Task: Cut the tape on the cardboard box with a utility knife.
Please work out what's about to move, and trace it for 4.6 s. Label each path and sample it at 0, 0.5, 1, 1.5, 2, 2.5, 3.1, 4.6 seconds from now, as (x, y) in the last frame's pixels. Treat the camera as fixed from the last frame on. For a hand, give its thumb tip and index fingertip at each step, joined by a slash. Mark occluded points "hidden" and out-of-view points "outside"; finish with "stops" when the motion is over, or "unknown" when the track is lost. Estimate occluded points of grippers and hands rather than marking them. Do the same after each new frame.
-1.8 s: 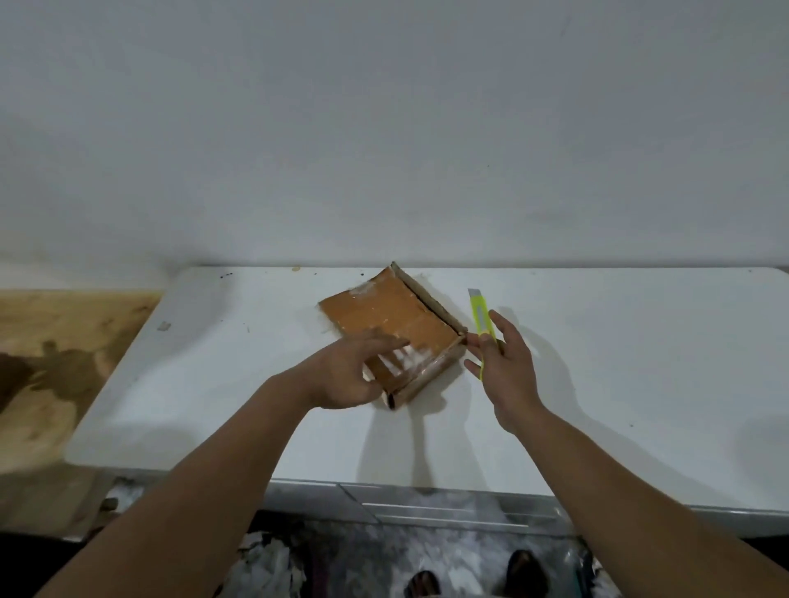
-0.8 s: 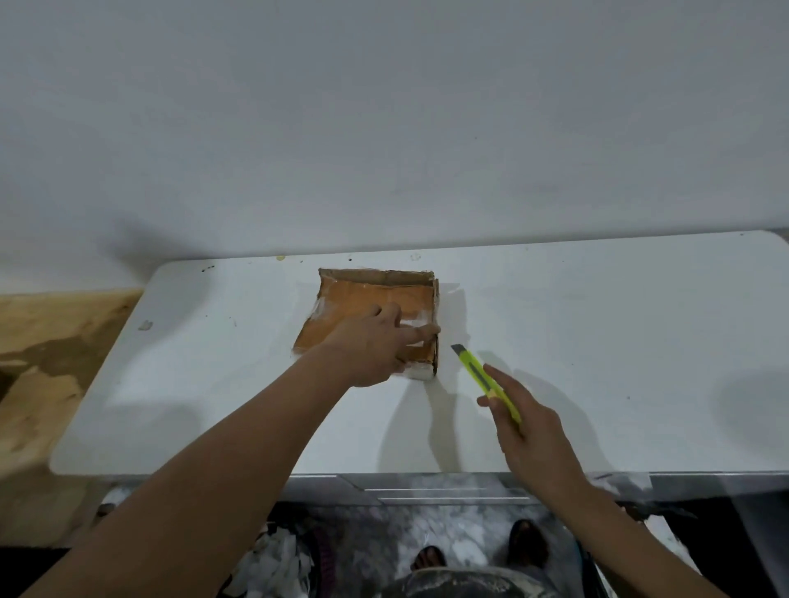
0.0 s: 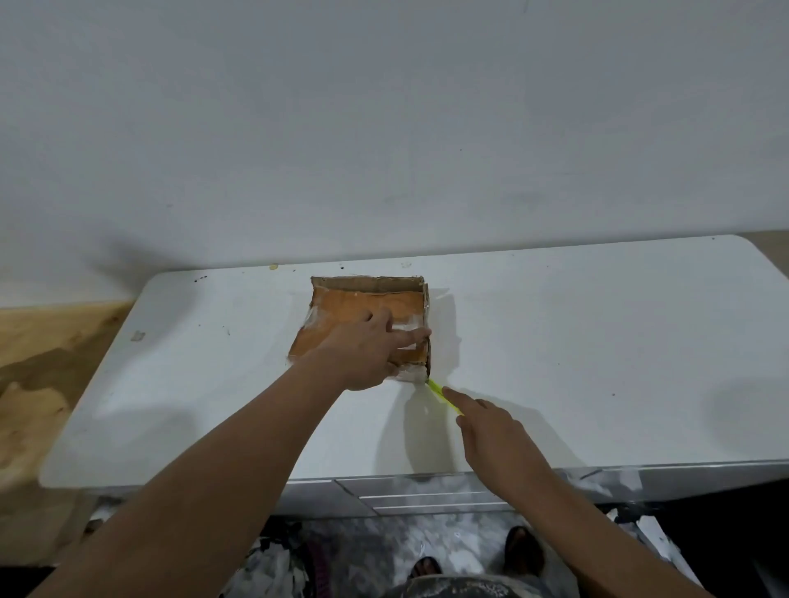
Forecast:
brown cardboard box: (366, 327) (362, 324) (339, 334) (330, 330) (343, 322) (343, 322) (327, 323) (357, 333)
yellow-green utility knife: (451, 402) (436, 356) (418, 317) (430, 319) (439, 401) (421, 391) (447, 407) (415, 375)
left hand: (401, 357)/(426, 319) (384, 345)/(386, 310) (318, 409)/(338, 365) (329, 377)/(378, 356) (382, 354)/(395, 335) (375, 360)/(392, 334) (297, 369)/(292, 347) (333, 364)/(320, 339)
right hand: (462, 416)/(442, 382) (440, 368)/(430, 339) (425, 327)/(415, 306) (435, 328)/(423, 308) (449, 421)/(433, 384) (440, 416)/(419, 375) (455, 422)/(434, 390) (428, 386)/(400, 363)

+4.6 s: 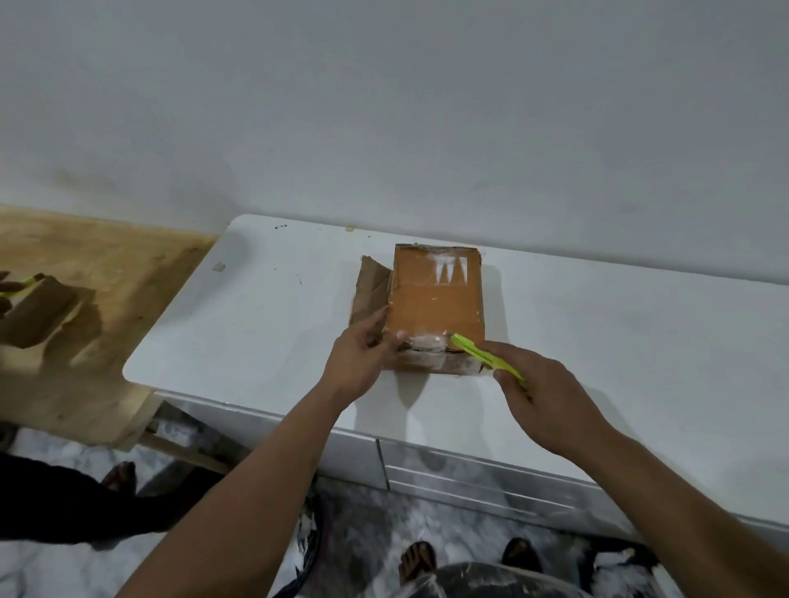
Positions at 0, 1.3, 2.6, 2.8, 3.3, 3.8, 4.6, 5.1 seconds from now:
brown cardboard box: (432, 306) (431, 307) (433, 331) (433, 352) (429, 367) (431, 369) (421, 364) (418, 367)
yellow-green utility knife: (488, 358) (498, 365) (546, 323) (538, 301) (500, 291) (484, 299) (571, 301) (583, 317)
left hand: (405, 329)/(394, 303) (399, 329)/(392, 304) (424, 269)/(413, 246) (428, 287)/(425, 262) (435, 301)/(432, 273) (436, 301)/(439, 273) (427, 297)/(436, 270) (427, 300)/(436, 282)
right hand: (499, 371)/(475, 342) (521, 359)/(482, 352) (559, 324)/(539, 302) (549, 299)/(530, 280) (512, 281)/(486, 270) (515, 299)/(481, 289) (577, 299)/(578, 277) (586, 326)/(588, 290)

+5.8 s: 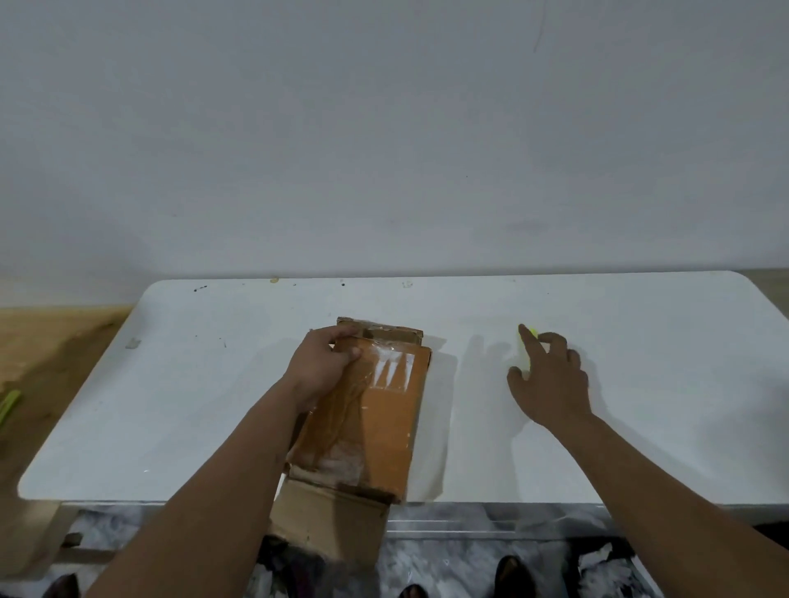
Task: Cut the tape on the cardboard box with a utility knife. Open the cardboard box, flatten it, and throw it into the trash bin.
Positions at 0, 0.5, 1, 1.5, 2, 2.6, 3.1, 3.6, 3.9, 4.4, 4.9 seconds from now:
brown cardboard box: (360, 419) (382, 404) (403, 381) (400, 367) (398, 358) (401, 358) (403, 356) (399, 353) (397, 353) (392, 353) (398, 352)
yellow-green utility knife: (534, 335) (526, 363) stops
left hand: (355, 344)/(360, 325) (341, 339)/(342, 320) (353, 371)/(339, 353) (363, 361)/(352, 357) (342, 380)/(322, 349) (390, 360)/(375, 332) (388, 358)/(384, 326) (388, 356)/(382, 324) (390, 357)/(382, 325) (322, 343)/(289, 331) (367, 344)/(367, 320)
right hand: (514, 368)/(524, 327) (409, 414)/(440, 356) (445, 360)/(435, 326) (413, 342)/(428, 302) (409, 340)/(422, 301) (409, 339)/(420, 300) (429, 340)/(435, 293) (477, 328)/(499, 308) (441, 335)/(437, 319) (425, 345)/(436, 322) (426, 342)/(437, 317)

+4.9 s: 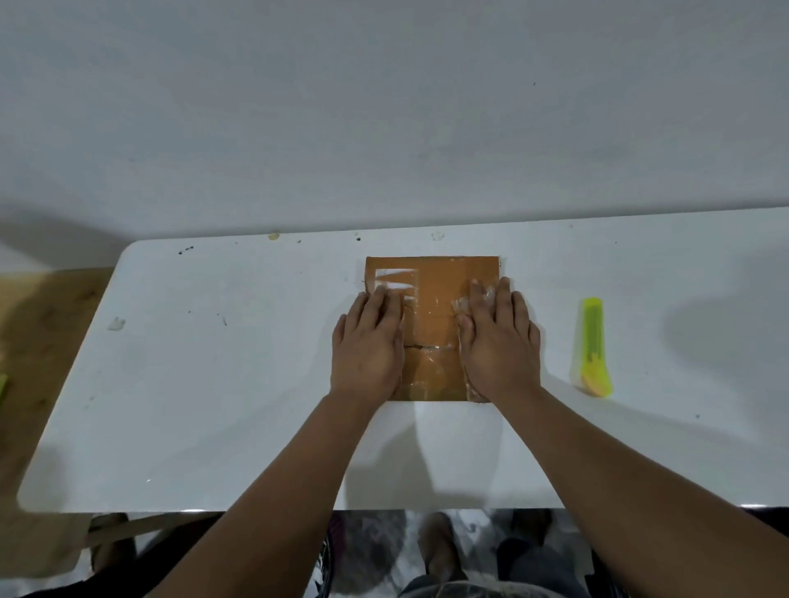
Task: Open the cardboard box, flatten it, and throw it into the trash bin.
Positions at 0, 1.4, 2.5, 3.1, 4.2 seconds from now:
brown cardboard box: (433, 328) (429, 334) outside outside (650, 554)
left hand: (395, 321)/(391, 289) (417, 381)/(410, 360) (776, 435)/(722, 410) outside (613, 539)/(612, 539)
right hand: (467, 315)/(479, 282) (492, 374)/(478, 358) outside outside (642, 592)/(659, 586)

